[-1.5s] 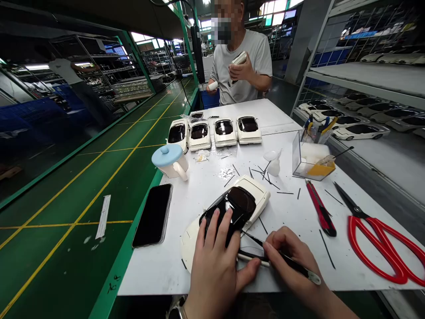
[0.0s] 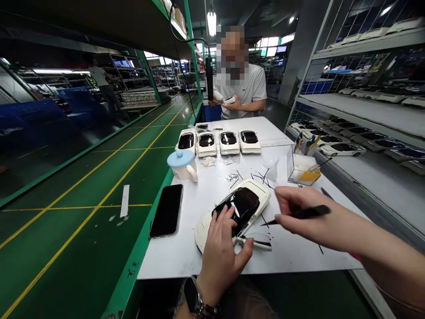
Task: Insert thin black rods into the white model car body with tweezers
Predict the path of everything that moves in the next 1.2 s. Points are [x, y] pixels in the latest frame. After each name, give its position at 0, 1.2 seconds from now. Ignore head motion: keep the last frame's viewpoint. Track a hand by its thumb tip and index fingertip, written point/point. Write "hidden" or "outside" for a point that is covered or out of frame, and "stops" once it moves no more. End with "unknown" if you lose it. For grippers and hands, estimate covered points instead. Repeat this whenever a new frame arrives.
metal tweezers: [299, 214] [306, 220]
left hand: [248, 238]/[241, 228] [200, 226]/[200, 227]

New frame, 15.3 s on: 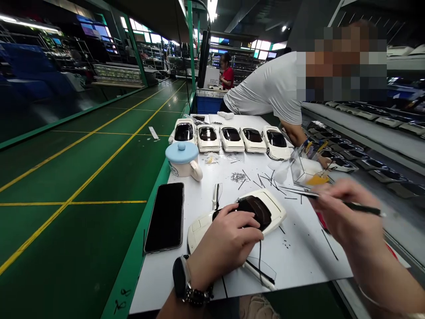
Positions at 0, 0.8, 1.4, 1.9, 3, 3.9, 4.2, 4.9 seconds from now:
metal tweezers: [329, 199] [254, 169] [258, 166] [258, 167] [255, 170] [252, 174] [293, 195] [307, 244]
thin black rod: [260, 261] [264, 252] [264, 250] [264, 251] [264, 250] [264, 248] hidden hidden
left hand: [254, 234]/[264, 242] [261, 243]/[268, 251] [261, 244]/[268, 252] [262, 245]/[269, 251] [261, 243]/[269, 251] [260, 243]/[267, 250] [262, 241]/[267, 246] [263, 234]/[274, 237]
right hand: [312, 199]/[321, 200] [242, 172]/[249, 173] [249, 170]/[254, 171] [249, 170]/[254, 170] [246, 171]/[252, 172] [244, 171]/[252, 173] [267, 183]/[280, 191] unknown

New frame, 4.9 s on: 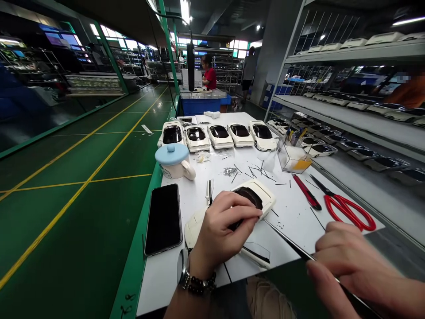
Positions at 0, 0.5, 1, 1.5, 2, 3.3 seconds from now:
metal tweezers: [292, 215] [312, 267] [309, 265] [325, 251] [322, 241] [357, 225]
left hand: [255, 215]/[265, 216] [254, 214]/[263, 215] [253, 215]/[263, 216] [252, 215]/[258, 217] [252, 216]/[259, 218] [254, 221]/[262, 225]

